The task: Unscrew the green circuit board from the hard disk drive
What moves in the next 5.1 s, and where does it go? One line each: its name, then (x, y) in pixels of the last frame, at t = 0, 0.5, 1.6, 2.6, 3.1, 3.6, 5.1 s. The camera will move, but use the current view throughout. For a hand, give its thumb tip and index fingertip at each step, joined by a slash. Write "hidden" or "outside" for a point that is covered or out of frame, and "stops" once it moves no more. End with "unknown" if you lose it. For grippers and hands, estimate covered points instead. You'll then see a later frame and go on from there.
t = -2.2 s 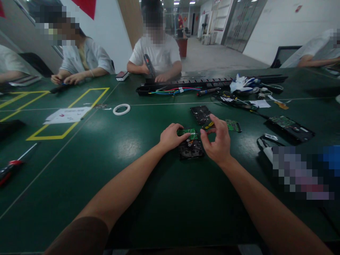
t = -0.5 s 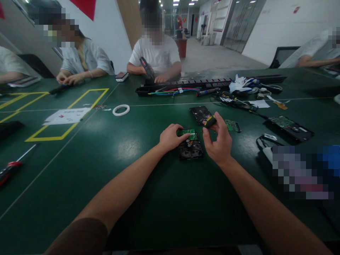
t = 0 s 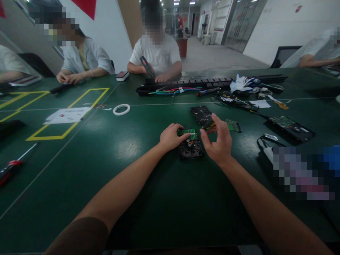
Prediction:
left hand: (189, 134)/(183, 130) (189, 134)/(183, 130) (189, 134)/(183, 130) (189, 133)/(183, 130) (189, 134)/(184, 129) (190, 134)/(185, 129) (190, 134)/(190, 132)

